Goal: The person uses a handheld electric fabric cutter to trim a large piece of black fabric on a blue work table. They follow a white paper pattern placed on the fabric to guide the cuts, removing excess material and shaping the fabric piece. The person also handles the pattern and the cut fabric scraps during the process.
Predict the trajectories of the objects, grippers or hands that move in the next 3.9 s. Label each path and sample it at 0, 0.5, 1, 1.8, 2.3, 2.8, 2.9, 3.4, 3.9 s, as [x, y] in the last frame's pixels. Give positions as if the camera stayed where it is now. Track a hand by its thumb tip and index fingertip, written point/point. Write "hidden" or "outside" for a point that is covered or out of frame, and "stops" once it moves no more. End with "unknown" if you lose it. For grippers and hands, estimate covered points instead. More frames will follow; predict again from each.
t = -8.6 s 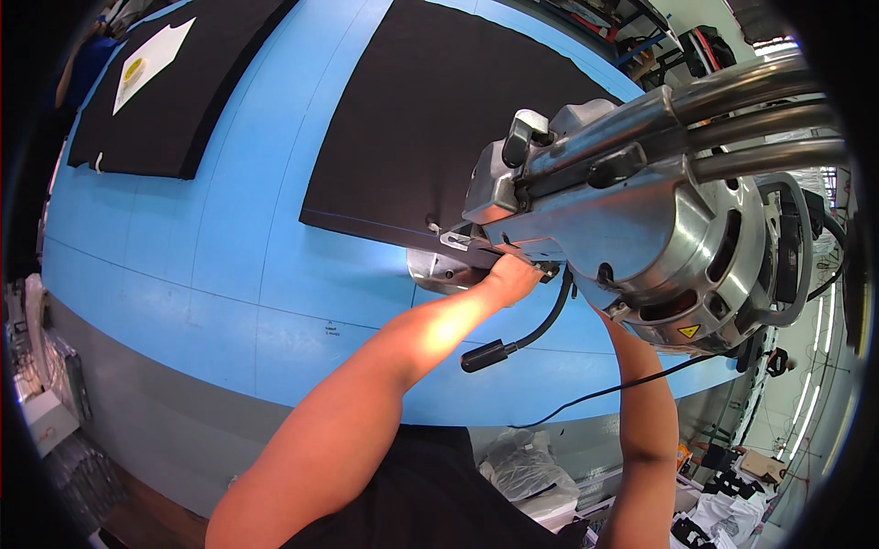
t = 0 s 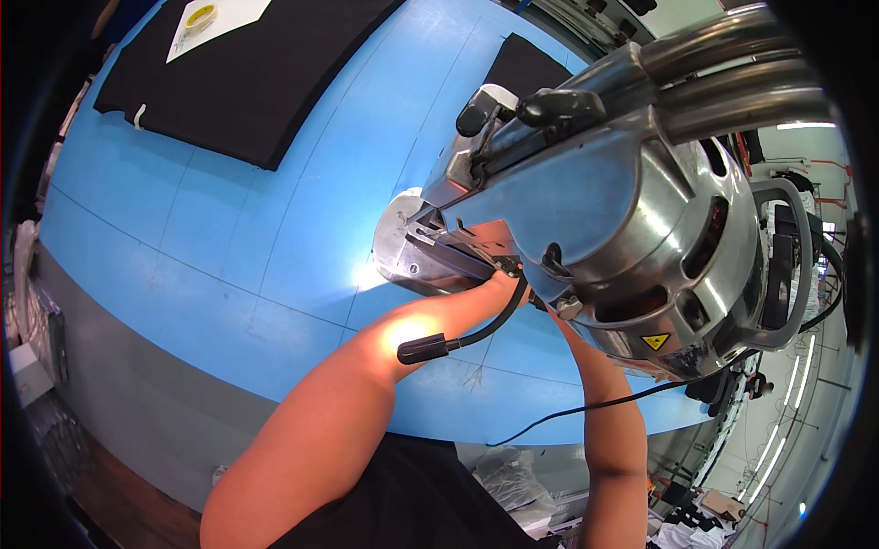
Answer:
silver electric fabric cutter: hidden hidden [572, 184] [543, 179] [571, 187] [543, 182] [523, 169] [524, 161] [482, 203]
bunch of black fabric scrap strips: [453, 259] [457, 262] [505, 316] [413, 376] [422, 370] [415, 370] [414, 375] [415, 372] [410, 396]
left hand: [528, 293]/[530, 286] [538, 294]/[544, 285] [492, 326]/[508, 304] [409, 399]/[421, 372] [412, 395]/[426, 369] [414, 394]/[418, 362] [414, 398]/[416, 368] [416, 394]/[420, 364] [399, 441]/[395, 411]

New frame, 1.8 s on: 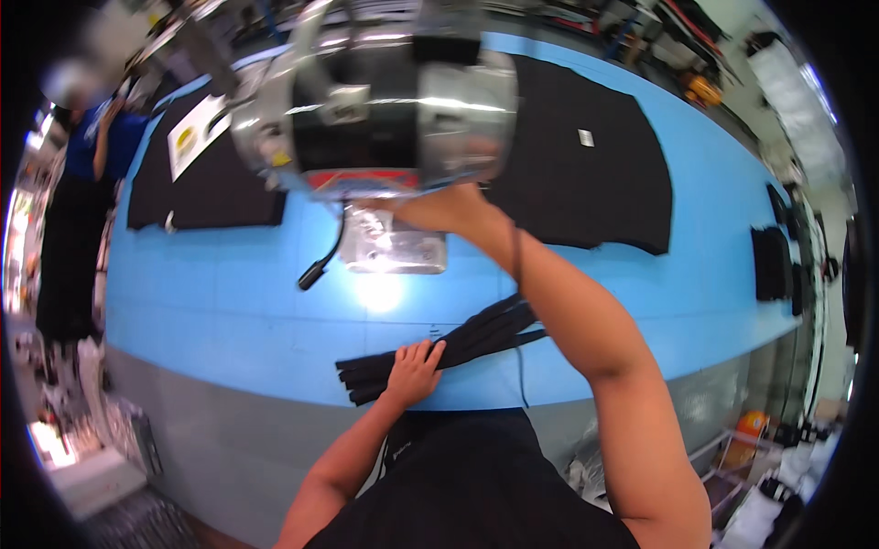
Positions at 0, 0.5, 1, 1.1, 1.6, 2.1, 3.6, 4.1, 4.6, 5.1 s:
silver electric fabric cutter: [378, 130] [371, 123] [358, 134] [354, 135] [346, 131] [338, 164] stops
bunch of black fabric scrap strips: [442, 351] [449, 344] [444, 346] [446, 352] [447, 349] [430, 363] [643, 509] [638, 489] hidden hidden
left hand: [440, 372]/[440, 342] [442, 367]/[443, 338] [444, 366]/[436, 334] [447, 372]/[438, 341] [448, 368]/[441, 337] [423, 405]/[411, 375] [665, 500]/[674, 489] [602, 442]/[597, 425] [598, 356]/[588, 348] [537, 296]/[523, 292]
right hand: [364, 206]/[373, 171] [395, 212]/[414, 174] [365, 202]/[379, 170] [371, 218]/[386, 183] [350, 210]/[374, 169] [602, 350]/[610, 353] [649, 513]/[653, 525] [607, 488]/[606, 487] [684, 426]/[687, 421] [712, 251]/[713, 235]

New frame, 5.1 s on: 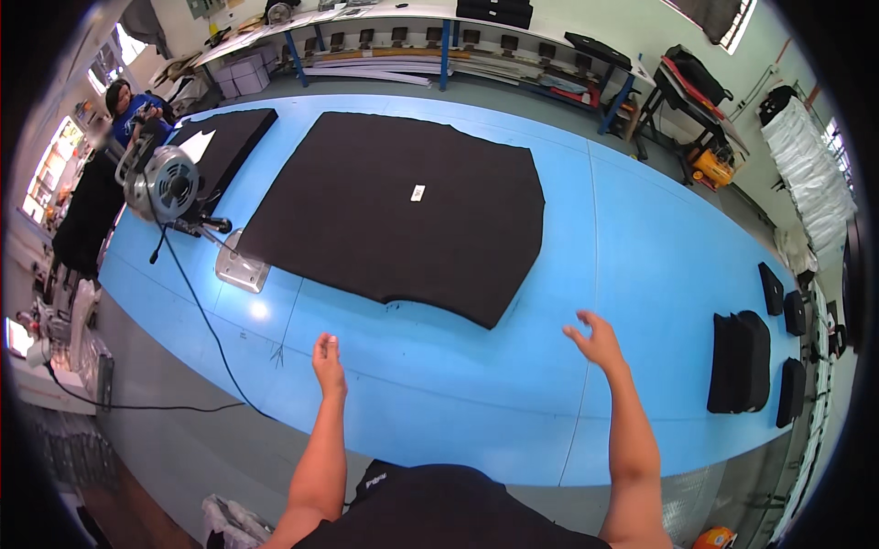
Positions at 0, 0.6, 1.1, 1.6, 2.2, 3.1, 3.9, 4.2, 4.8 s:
black fabric stack with size label: [401, 213] [396, 209] [392, 215] [426, 227] [422, 244] [408, 244] stops
left hand: [330, 339]/[327, 335] [311, 285]/[291, 287] [308, 266]/[286, 262] [343, 170]/[335, 160] [318, 335]/[316, 338] [365, 257]/[354, 233] [353, 431]/[336, 415] outside [208, 478]/[206, 475]
right hand: [566, 330]/[580, 312] [488, 140]/[508, 144] [516, 167]/[535, 179] [529, 309]/[545, 330] [514, 377]/[519, 384] [482, 301]/[512, 274] [507, 249]/[534, 234] [423, 304]/[437, 287] [215, 449]/[218, 439]

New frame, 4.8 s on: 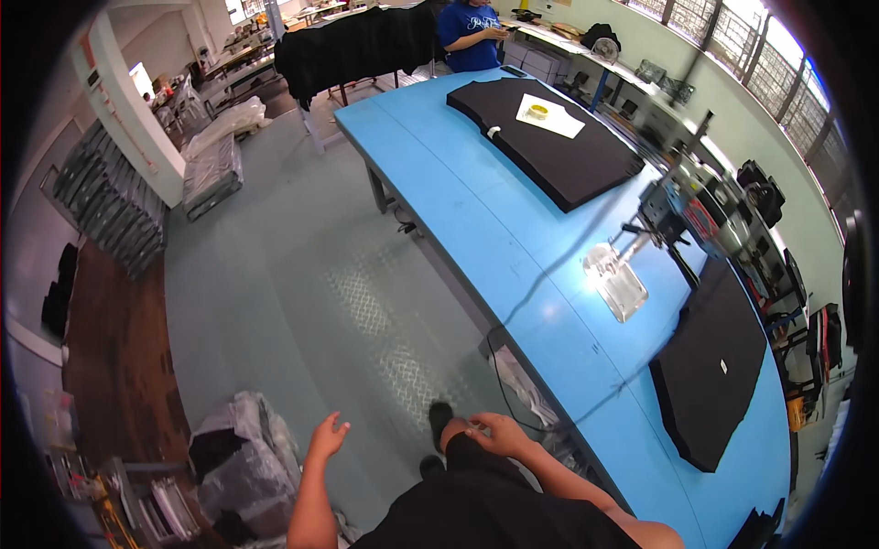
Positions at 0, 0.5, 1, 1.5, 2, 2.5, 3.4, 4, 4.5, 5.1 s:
white paper pattern marked FRONT: [549, 117] [549, 117] [549, 117] [549, 117] [549, 148] [519, 81] outside [669, 491] [722, 429] [805, 391]
yellowish tape roll: [537, 113] [537, 113] [537, 113] [507, 92] hidden hidden [500, 96] [500, 96] hidden hidden
small white marking pencil: hidden hidden hidden [548, 129] [480, 170] [441, 289] [609, 464] [686, 543] [757, 452] hidden
left hand: [349, 425]/[336, 414] [376, 288]/[371, 280] [501, 121]/[507, 114] [498, 102]/[500, 98] [536, 127]/[540, 113] [471, 87]/[484, 86] [564, 495]/[569, 490] [672, 461]/[676, 458] [697, 441]/[699, 431] [816, 389]/[829, 362]
right hand: [469, 433]/[471, 421] [436, 217]/[442, 212] [539, 135]/[544, 139] [547, 130]/[549, 135] [478, 171]/[481, 173] [430, 287]/[436, 286] outside [684, 534]/[688, 536] [748, 449]/[753, 448] unknown

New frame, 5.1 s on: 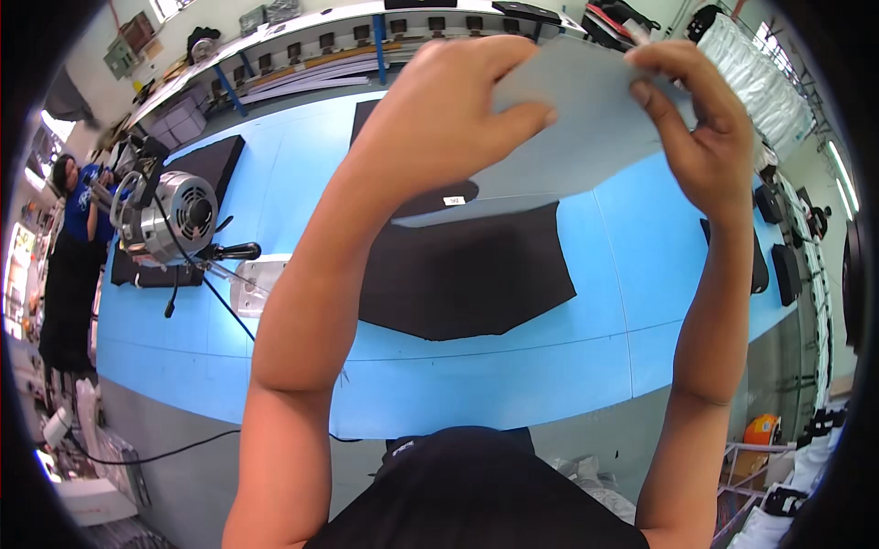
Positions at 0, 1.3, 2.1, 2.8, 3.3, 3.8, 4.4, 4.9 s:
white paper pattern marked FRONT: [570, 130] [452, 259] stops
small white marking pencil: [636, 33] hidden hidden hidden hidden hidden [515, 309] [474, 292]
left hand: [550, 137]/[530, 56] [356, 320]/[348, 306] [360, 329]/[350, 311] [360, 328]/[350, 312] [359, 330]/[349, 313] [406, 342]/[408, 323] [414, 326]/[416, 311] [443, 287]/[458, 283]
right hand: [649, 88]/[643, 53] [558, 295]/[561, 276] [553, 314]/[561, 282] [553, 313]/[560, 283] [552, 315]/[560, 286] [513, 334]/[510, 322] [517, 325]/[513, 317] [483, 297]/[480, 291]

